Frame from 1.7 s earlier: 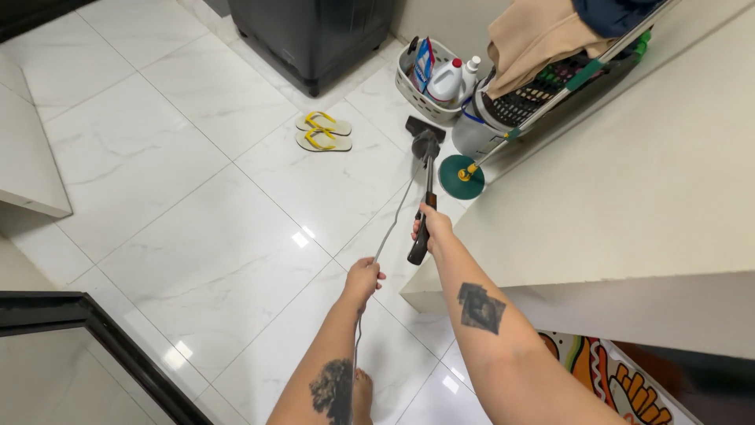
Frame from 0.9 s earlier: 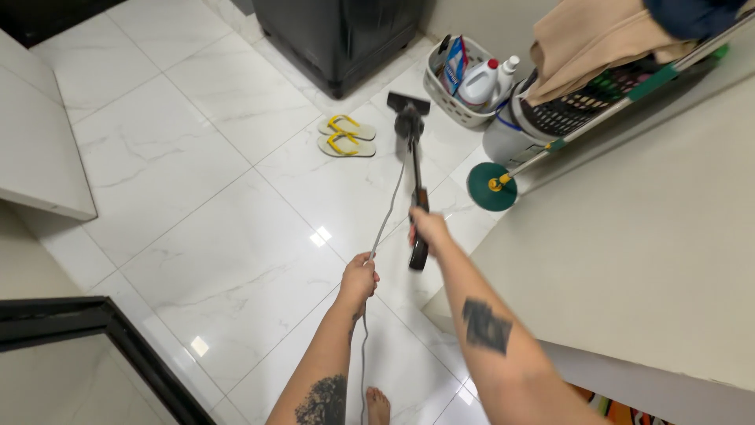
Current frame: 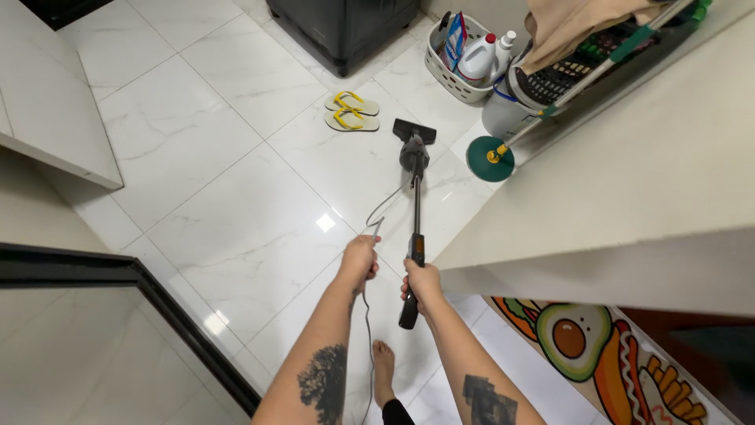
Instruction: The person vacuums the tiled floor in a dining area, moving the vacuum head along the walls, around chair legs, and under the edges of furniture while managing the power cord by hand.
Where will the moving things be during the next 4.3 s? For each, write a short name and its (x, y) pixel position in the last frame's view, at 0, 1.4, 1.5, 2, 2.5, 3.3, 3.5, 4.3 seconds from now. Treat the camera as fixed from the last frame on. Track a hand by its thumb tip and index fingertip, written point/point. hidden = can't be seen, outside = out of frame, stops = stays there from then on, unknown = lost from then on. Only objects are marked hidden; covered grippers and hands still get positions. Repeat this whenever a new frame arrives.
black stick vacuum cleaner: (416, 191) (409, 324) (408, 335) (352, 235) (317, 182) (265, 84) (266, 114) outside
gray power cord: (375, 235) (330, 335) (327, 329) (306, 297) (268, 215) (212, 120) (207, 117) (187, 22)
left hand: (371, 242)/(380, 240) (326, 344)/(332, 341) (322, 343)/(331, 332) (303, 316)/(313, 299) (269, 229)/(277, 220) (213, 123)/(224, 120) (201, 108)/(213, 107) (186, 28)/(191, 31)

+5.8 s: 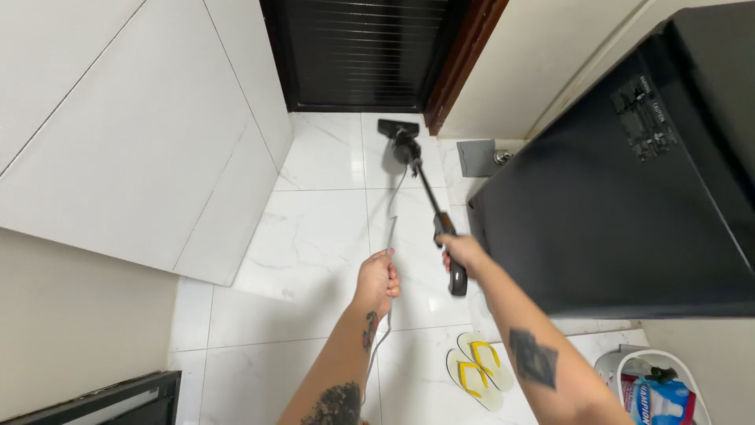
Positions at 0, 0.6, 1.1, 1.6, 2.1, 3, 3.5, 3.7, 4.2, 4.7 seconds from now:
black stick vacuum cleaner: (422, 177) (378, 165) (333, 177) (323, 187) (310, 257) outside outside (377, 359) (346, 170) (331, 240)
gray power cord: (389, 248) (349, 248) (303, 249) (293, 276) (269, 320) outside outside (302, 372) (300, 274) (268, 288)
left hand: (389, 262)/(393, 251) (348, 263)/(353, 248) (304, 262)/(310, 247) (294, 292)/(300, 276) (268, 339)/(275, 321) outside outside/(313, 423) (296, 397)/(306, 369) (298, 290)/(302, 274) (265, 296)/(270, 282)
right hand: (441, 240)/(445, 250) (399, 219)/(403, 230) (352, 232)/(357, 240) (346, 248)/(351, 252) (327, 340)/(332, 342) outside outside outside (357, 222)/(362, 230) (354, 346)/(362, 345)

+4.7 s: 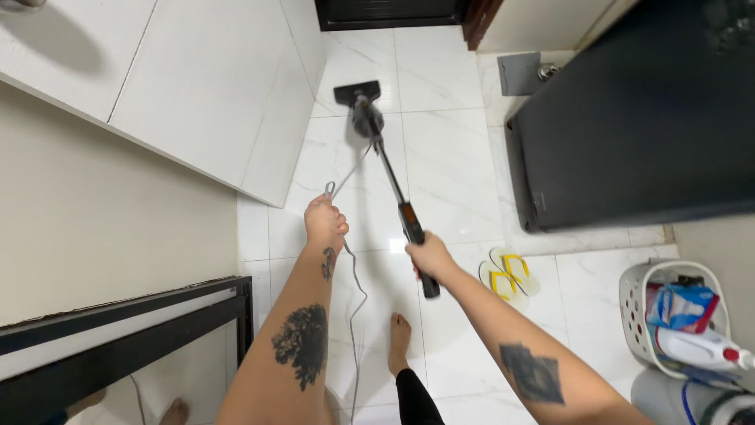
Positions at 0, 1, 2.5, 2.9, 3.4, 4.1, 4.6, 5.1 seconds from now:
black stick vacuum cleaner: (382, 153) (448, 420) (434, 247) (396, 399) outside outside outside outside
gray power cord: (329, 196) (420, 264) (339, 214) (331, 253) (309, 311) outside outside outside
left hand: (327, 202)/(330, 192) (403, 327)/(411, 318) (329, 287)/(336, 268) (296, 398)/(307, 373) outside outside outside outside
right hand: (406, 245)/(412, 244) outside (430, 328)/(433, 330) outside outside outside outside outside

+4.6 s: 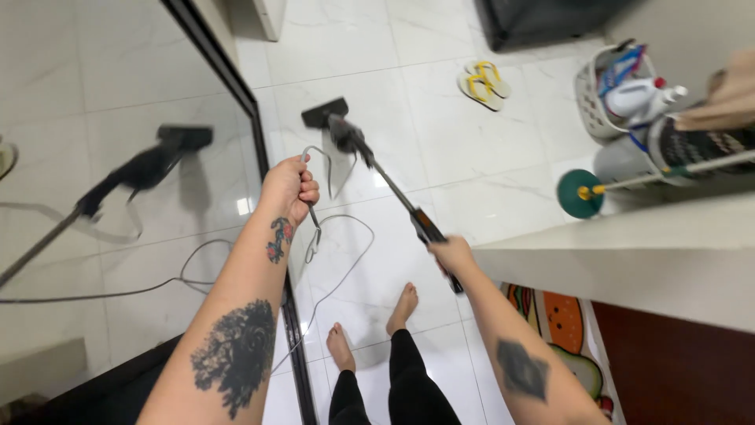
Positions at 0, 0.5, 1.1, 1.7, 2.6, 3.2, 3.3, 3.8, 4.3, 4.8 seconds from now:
black stick vacuum cleaner: (377, 169) (466, 283) (500, 200) (541, 272) (530, 247) (498, 239) (490, 243) (506, 242) (507, 256) (544, 256)
gray power cord: (311, 209) (429, 164) (412, 159) (415, 189) (365, 226) stops
left hand: (306, 169)/(308, 157) (442, 185)/(451, 173) (442, 189)/(451, 177) (439, 211)/(444, 215) (493, 258)/(482, 258) (444, 232)/(445, 238) (439, 235)/(442, 240) (441, 242)/(443, 236) (445, 244)/(443, 236) (489, 232)/(482, 214)
right hand: (430, 247)/(437, 254) outside (476, 231)/(471, 240) (611, 348)/(600, 331) (691, 250)/(680, 249) (562, 258)/(560, 241) (536, 257)/(534, 241) (477, 243)/(476, 240) (482, 260)/(480, 242) (516, 259)/(518, 238)

